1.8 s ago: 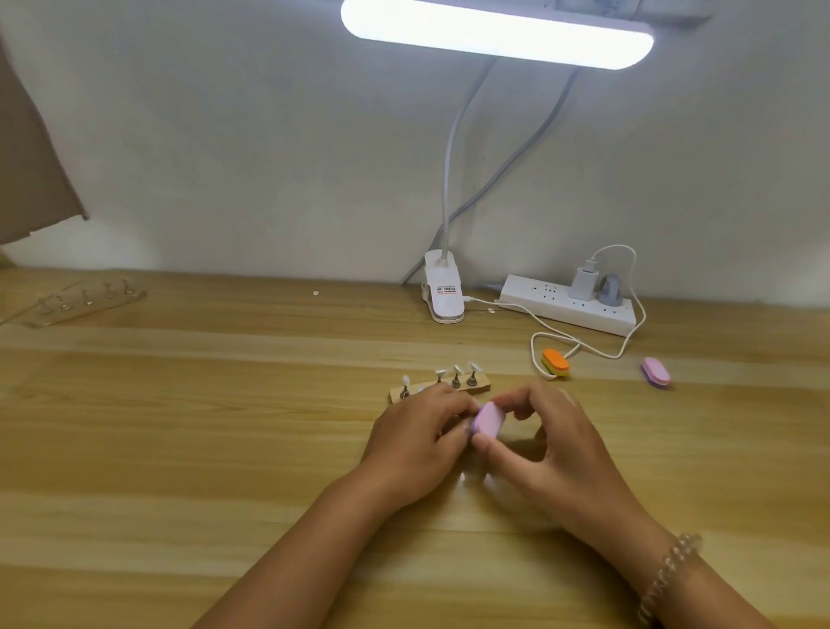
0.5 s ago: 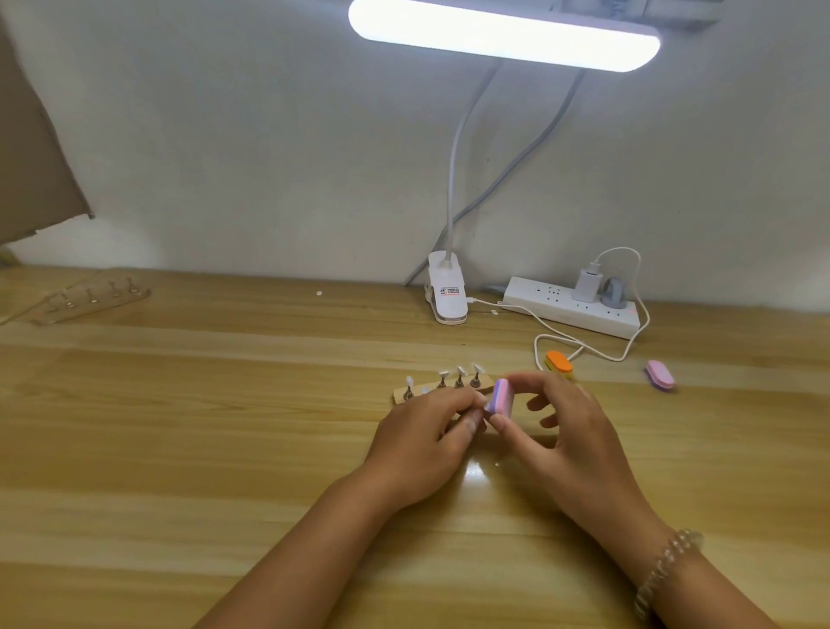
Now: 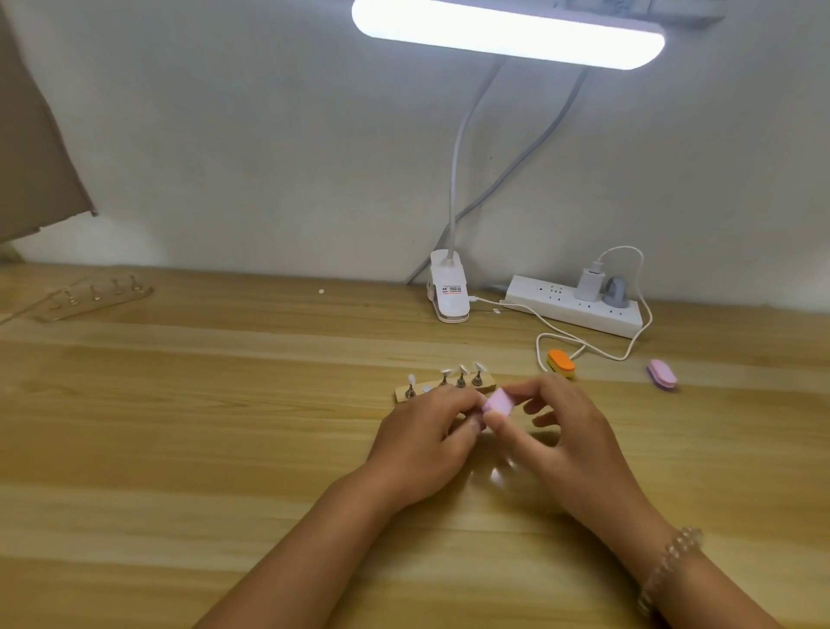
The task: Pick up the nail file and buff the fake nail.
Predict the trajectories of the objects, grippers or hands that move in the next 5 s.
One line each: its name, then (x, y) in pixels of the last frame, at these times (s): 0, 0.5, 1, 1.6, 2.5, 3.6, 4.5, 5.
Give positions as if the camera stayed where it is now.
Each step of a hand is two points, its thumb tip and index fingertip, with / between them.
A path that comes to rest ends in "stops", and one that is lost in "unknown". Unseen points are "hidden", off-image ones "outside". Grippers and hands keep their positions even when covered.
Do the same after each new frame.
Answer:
right hand: (489, 422)/(502, 402) (481, 429)/(505, 409) (482, 434)/(507, 410) (495, 420)/(525, 406) (487, 427)/(505, 405) (487, 431)/(501, 398) (479, 437)/(491, 408) (484, 431)/(505, 410)

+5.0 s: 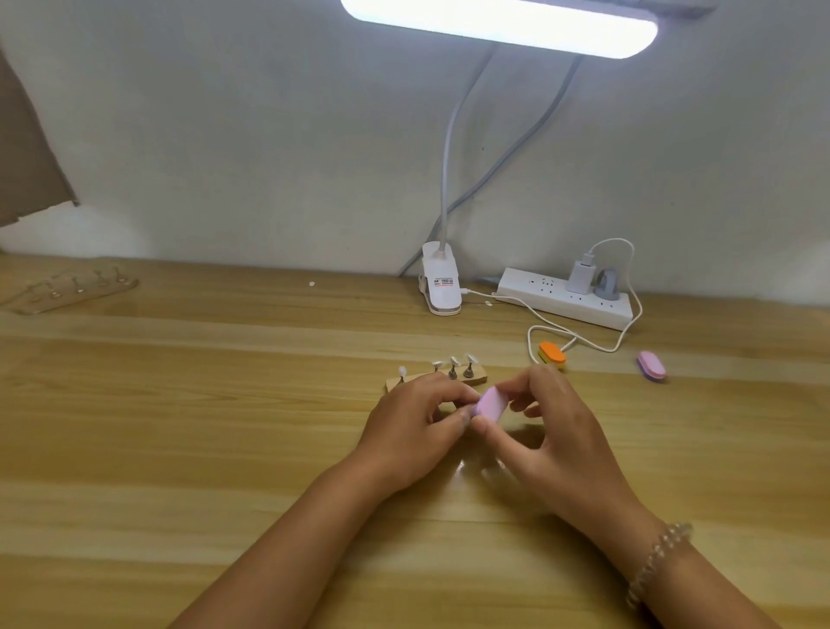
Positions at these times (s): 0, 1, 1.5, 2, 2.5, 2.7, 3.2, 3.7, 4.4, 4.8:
right hand: (474, 422)/(496, 401) (480, 415)/(497, 389) (477, 417)/(499, 393) (469, 421)/(486, 394) (476, 412)/(486, 388) (484, 404)/(491, 383) (484, 403)/(491, 388) (475, 411)/(486, 392) (483, 416)/(502, 386) (467, 442)/(486, 403)

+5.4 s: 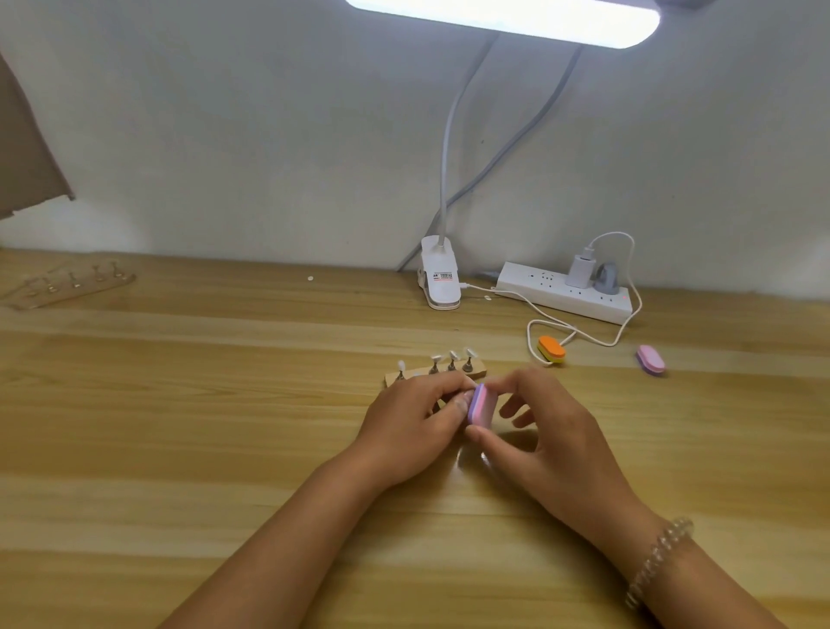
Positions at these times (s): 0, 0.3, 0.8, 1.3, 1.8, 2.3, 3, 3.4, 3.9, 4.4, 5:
pink and purple nail buffer: (481, 406) (479, 405) (495, 386) (491, 390) (480, 404) (492, 383) (480, 400) (485, 391) (480, 403) (496, 389) (494, 387)
right hand: (471, 432)/(485, 393) (467, 432)/(483, 392) (485, 398)/(500, 388) (477, 408)/(495, 383) (467, 423)/(485, 394) (482, 403)/(493, 377) (469, 427)/(485, 390) (469, 407)/(492, 388) (464, 421)/(480, 391) (479, 406)/(498, 382) (484, 402)/(492, 378)

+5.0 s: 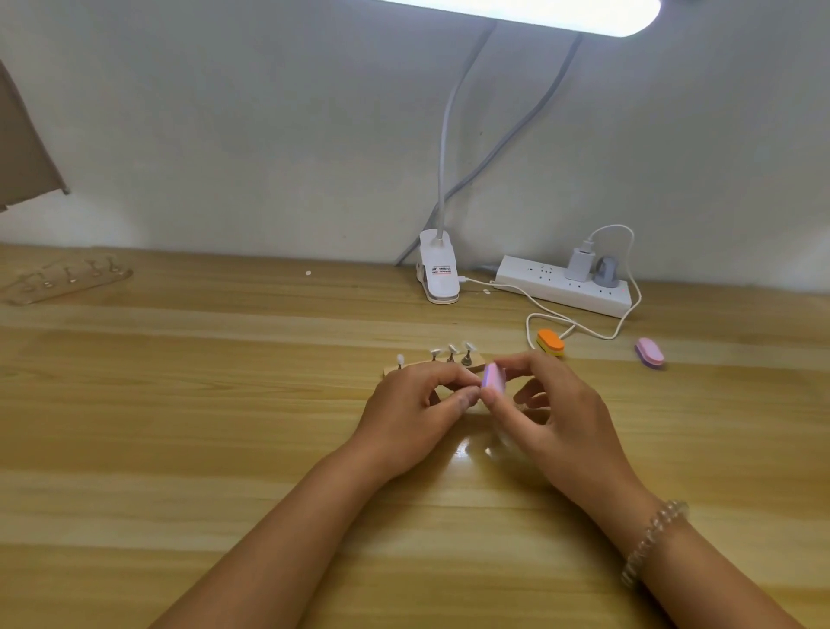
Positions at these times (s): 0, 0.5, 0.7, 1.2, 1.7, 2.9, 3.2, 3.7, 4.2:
pink and purple nail buffer: (493, 380) (489, 381) (477, 393) (493, 380) (482, 379) (483, 385) (485, 380) (489, 376) (486, 385)
left hand: (473, 392)/(486, 390) (471, 382)/(486, 393) (469, 382)/(485, 395) (473, 386)/(489, 401) (465, 375)/(478, 393) (467, 382)/(483, 401) (468, 382)/(484, 400) (471, 381)/(486, 400) (469, 388)/(486, 394)
right hand: (483, 395)/(491, 371) (475, 401)/(493, 372) (461, 417)/(480, 382) (476, 400)/(490, 374) (482, 402)/(485, 365) (478, 404)/(489, 376) (481, 401)/(491, 371) (482, 392)/(496, 368) (475, 403)/(489, 374)

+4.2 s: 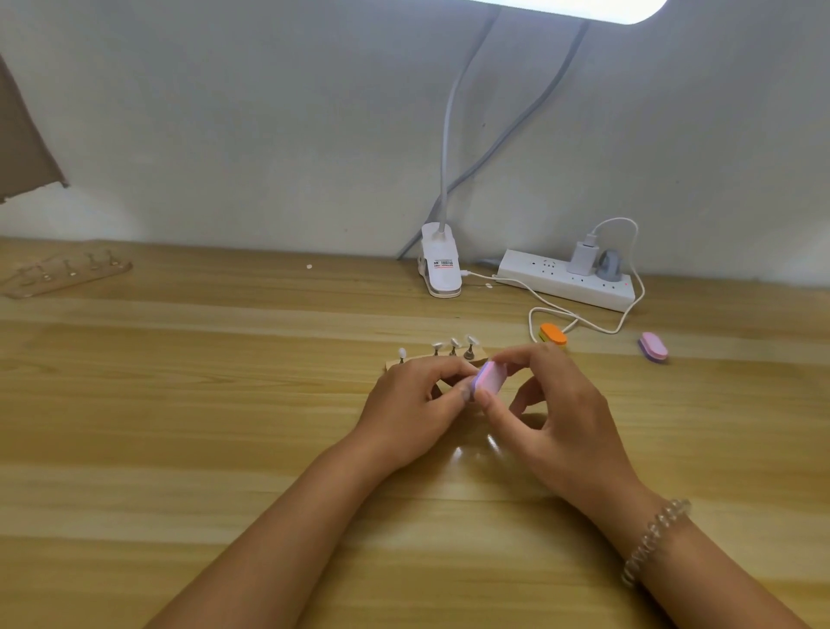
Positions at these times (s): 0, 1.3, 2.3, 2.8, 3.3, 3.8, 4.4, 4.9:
pink and purple nail buffer: (489, 379) (495, 367) (488, 377) (491, 378) (498, 364) (502, 368) (522, 360) (494, 377)
fake nail on metal peg: hidden (480, 375) hidden hidden (480, 368) (480, 370) (474, 359) (414, 329)
left hand: (472, 381)/(489, 388) (473, 373)/(487, 389) (481, 385)/(492, 385) (486, 391)/(495, 393) (477, 374)/(490, 394) (475, 376)/(488, 395) (474, 364)/(484, 379) (417, 336)/(426, 330)
right hand: (478, 396)/(492, 368) (490, 382)/(497, 359) (480, 386)/(490, 371) (485, 384)/(492, 371) (489, 379)/(498, 356) (487, 384)/(508, 361) (512, 372)/(524, 344) (493, 381)/(493, 377)

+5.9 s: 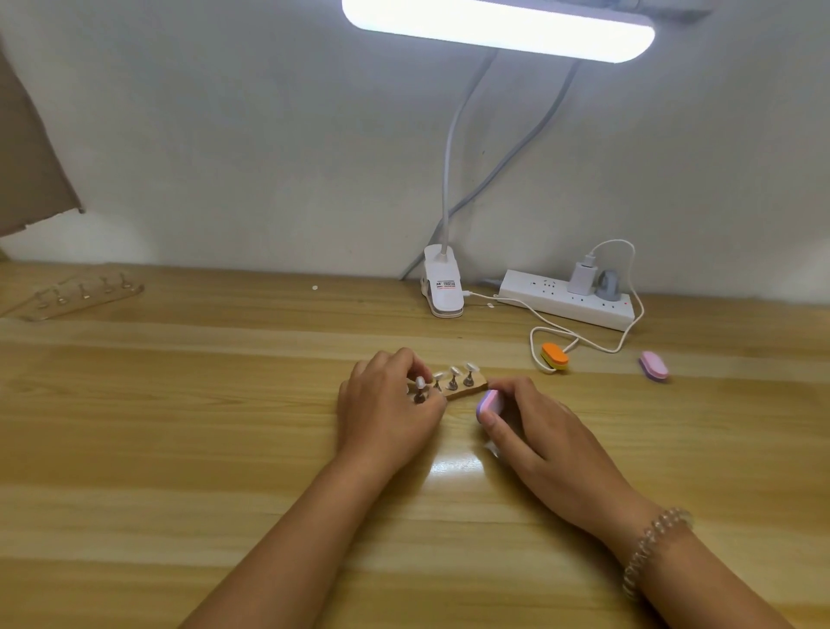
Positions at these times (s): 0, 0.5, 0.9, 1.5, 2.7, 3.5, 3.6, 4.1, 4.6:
pink and purple nail buffer: (489, 403) (493, 402) (512, 384) (486, 408) (487, 408) (489, 409) (500, 402) (484, 404) (484, 408)
fake nail on metal peg: (420, 389) (419, 382) (419, 376) (410, 370) stops
fake nail on metal peg: (437, 381) (461, 396) (483, 409) (468, 410) (469, 410) (472, 411) (480, 403) (465, 407) (464, 413)
wooden nail stand with pegs: (441, 390) (477, 383) (466, 377) (430, 375) stops
left hand: (436, 385)/(429, 381) (460, 386)/(457, 385) (479, 414)/(482, 407) (472, 408)/(487, 406) (475, 408)/(487, 413) (474, 410)/(488, 412) (473, 406)/(486, 408) (474, 405)/(485, 408) (476, 414)/(483, 417)
right hand: (486, 413)/(484, 395) (490, 408)/(489, 399) (505, 396)/(508, 369) (480, 417)/(489, 402) (484, 419)/(493, 406) (487, 418)/(496, 409) (495, 406)/(506, 400) (479, 419)/(489, 399) (478, 419)/(484, 406)

